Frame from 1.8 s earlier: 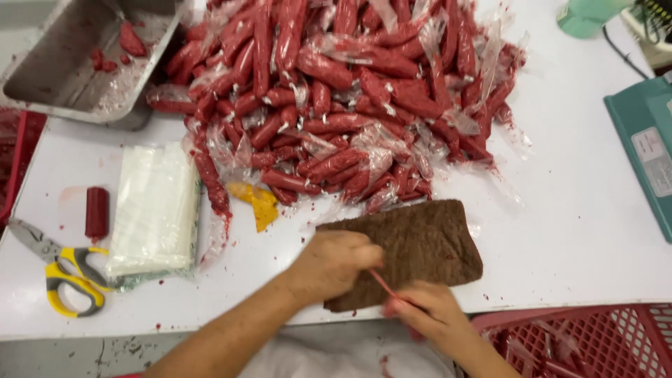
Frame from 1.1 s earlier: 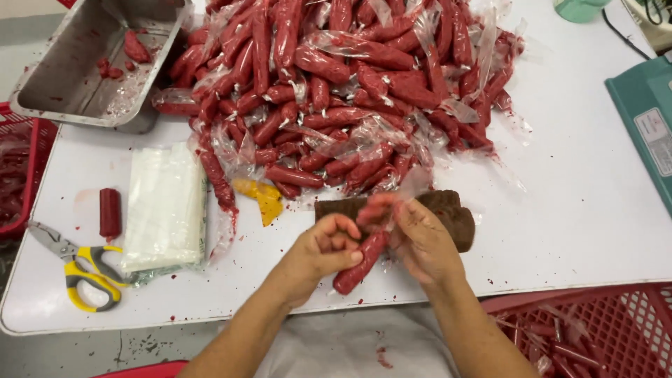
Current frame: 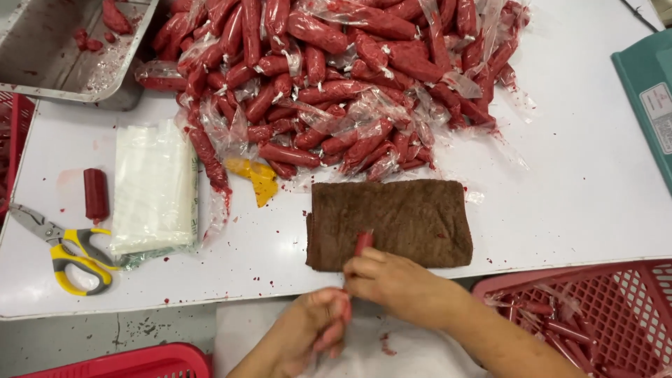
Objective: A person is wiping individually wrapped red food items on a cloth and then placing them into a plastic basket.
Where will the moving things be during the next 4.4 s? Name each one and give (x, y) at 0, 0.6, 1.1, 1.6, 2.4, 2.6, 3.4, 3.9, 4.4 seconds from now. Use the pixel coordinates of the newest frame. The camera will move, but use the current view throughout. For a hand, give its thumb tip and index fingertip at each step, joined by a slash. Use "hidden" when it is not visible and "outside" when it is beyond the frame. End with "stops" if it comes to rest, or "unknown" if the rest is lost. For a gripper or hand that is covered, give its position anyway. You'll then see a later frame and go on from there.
wrapped red sausage: (362, 252) (346, 235) (360, 239) (374, 241) (374, 232) (377, 227) (502, 325) hidden hidden
wrapped red sausage: (365, 145) (365, 145) (365, 145) (365, 145) (365, 145) (365, 145) (365, 145) (344, 138) (348, 199)
left hand: (346, 299)/(345, 316) (373, 252)/(382, 273) (382, 255)/(367, 239) (385, 261)/(372, 240) (382, 260)/(360, 210) (384, 291)/(380, 246) (325, 168)/(353, 156) (332, 139)/(345, 128) (345, 132)/(356, 159)
right hand: (361, 296)/(351, 291) (373, 237)/(374, 230) (372, 248)/(371, 256) (383, 235)/(373, 239) (376, 221)/(371, 218) (375, 220)/(379, 211) (484, 323)/(482, 323) (369, 254)/(358, 213) (353, 194)/(346, 215)

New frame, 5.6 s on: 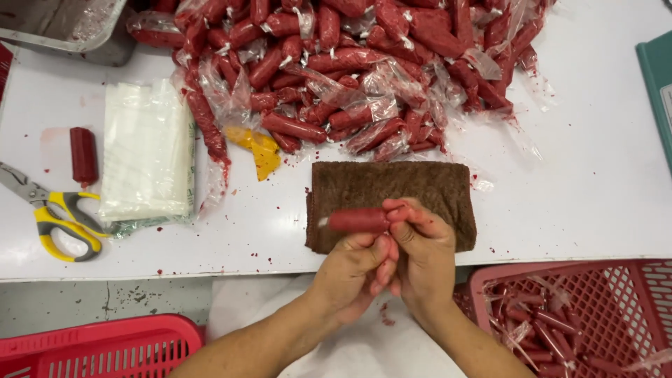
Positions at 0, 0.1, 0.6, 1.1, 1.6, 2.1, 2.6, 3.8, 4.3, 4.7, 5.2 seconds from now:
wrapped red sausage: (359, 220) (368, 202) (382, 243) (389, 234) (383, 230) (474, 302) hidden hidden hidden hidden hidden
wrapped red sausage: (295, 128) (295, 128) (295, 128) (295, 128) (295, 128) (295, 128) (333, 208) (322, 247) (289, 237) (255, 207) (219, 175)
left hand: (390, 239)/(393, 259) (395, 232)/(395, 251) (401, 292)/(392, 241) (399, 256)/(389, 238) (380, 222)/(391, 228) (372, 191)/(387, 187) (339, 219)/(317, 197) (332, 265)/(340, 213) (289, 275)/(309, 214) unknown
right hand: (393, 221)/(394, 218) (392, 206)/(391, 205) (395, 252)/(384, 258) (389, 233)/(385, 228) (380, 225)/(378, 209) (491, 326)/(481, 292) (392, 228)/(339, 190) (334, 241)/(321, 245) (310, 245)/(302, 239) outside (195, 170)/(218, 189)

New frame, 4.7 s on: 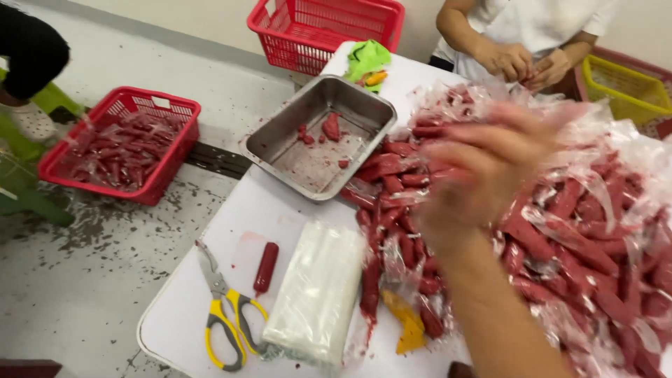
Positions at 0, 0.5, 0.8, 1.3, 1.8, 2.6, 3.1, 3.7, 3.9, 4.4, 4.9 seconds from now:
wrapped red sausage: outside (401, 362) outside outside outside outside outside hidden hidden hidden hidden
wrapped red sausage: (510, 339) (510, 339) (510, 339) (510, 339) (510, 339) (510, 339) (510, 339) (518, 333) (506, 328) outside outside
right hand: (457, 176)/(456, 126) (410, 371)/outside outside outside outside outside outside outside outside outside outside

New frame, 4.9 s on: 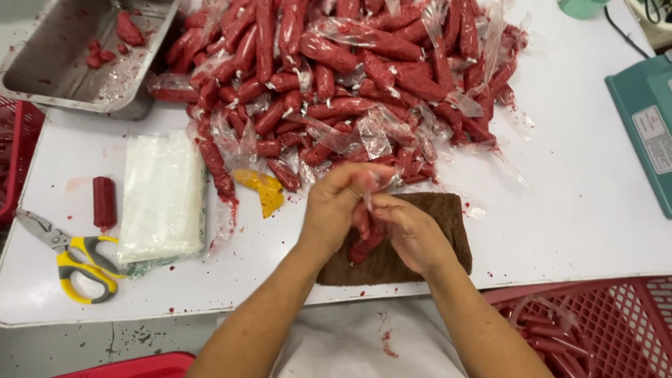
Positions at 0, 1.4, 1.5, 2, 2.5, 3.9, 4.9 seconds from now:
wrapped red sausage: (365, 233) (337, 230) (348, 219) (374, 265) (390, 249) hidden hidden
wrapped red sausage: (371, 172) (371, 172) (371, 172) (371, 172) (371, 172) (357, 240) (355, 280)
left hand: (367, 173)/(375, 183) (371, 255)/(373, 276) (368, 250)/(372, 264) (394, 298)/(378, 259) (393, 288)/(382, 255) (369, 238)/(380, 216) (348, 329)/(342, 349)
right hand: (377, 214)/(365, 211) (369, 238)/(366, 240) (367, 239)/(363, 240) (385, 265)/(376, 280) (384, 249)/(387, 239) (391, 195)/(367, 208) (362, 317)/(351, 319)

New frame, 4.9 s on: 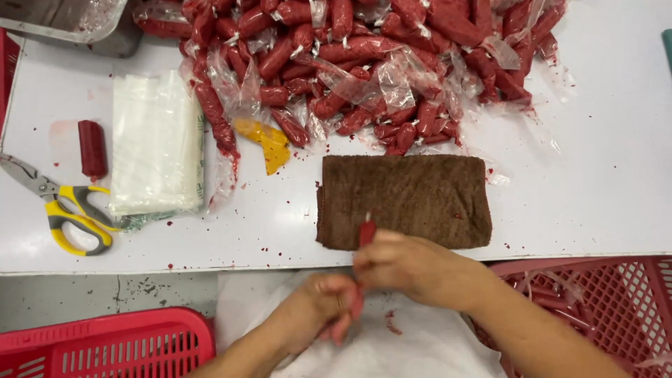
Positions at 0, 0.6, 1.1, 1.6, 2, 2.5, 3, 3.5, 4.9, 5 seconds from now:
wrapped red sausage: (366, 244) (371, 181) (388, 230) (391, 209) (400, 254) (644, 313) hidden hidden hidden hidden
wrapped red sausage: (402, 140) (402, 140) (402, 140) (402, 140) (402, 140) (402, 137) (388, 196) (386, 221) (352, 229) (364, 205)
left hand: (357, 294)/(349, 313) (389, 229)/(387, 247) (411, 257)/(393, 219) (385, 232)/(382, 211) (391, 237)/(399, 242) (387, 156)/(403, 153) (393, 207)/(395, 196) (387, 202)/(401, 236) (382, 241)/(381, 263) (390, 239)/(380, 263)
right hand: (373, 282)/(360, 284) (389, 208)/(385, 207) (397, 230)/(386, 237) (384, 213)/(393, 194) (395, 248)/(377, 229) (616, 292)/(633, 280) (428, 193)/(409, 140) (405, 213)/(396, 217) (384, 226)/(385, 221) (384, 217)/(382, 214)

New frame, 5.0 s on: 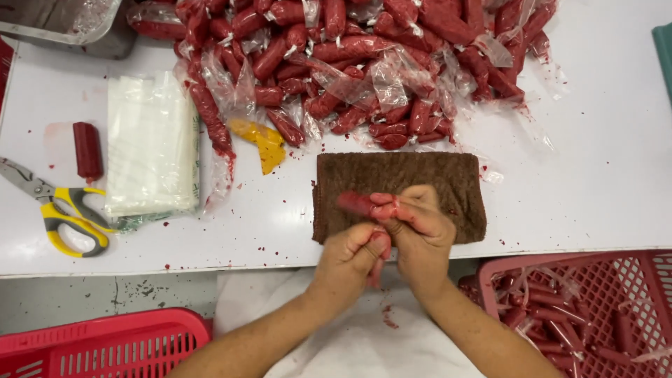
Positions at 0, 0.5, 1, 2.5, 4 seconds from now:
wrapped red sausage: (359, 205) (382, 227) (375, 221) hidden hidden
wrapped red sausage: (419, 116) (419, 116) (419, 116) (426, 179) (358, 304)
left hand: (386, 238)/(377, 262) (401, 262)/(383, 229) (382, 241)/(364, 203) (413, 194)/(408, 123) (359, 275)/(359, 282)
right hand: (379, 216)/(378, 213) (389, 241)/(377, 242) (373, 221)/(377, 213) (461, 208)/(430, 185) (392, 284)/(388, 286)

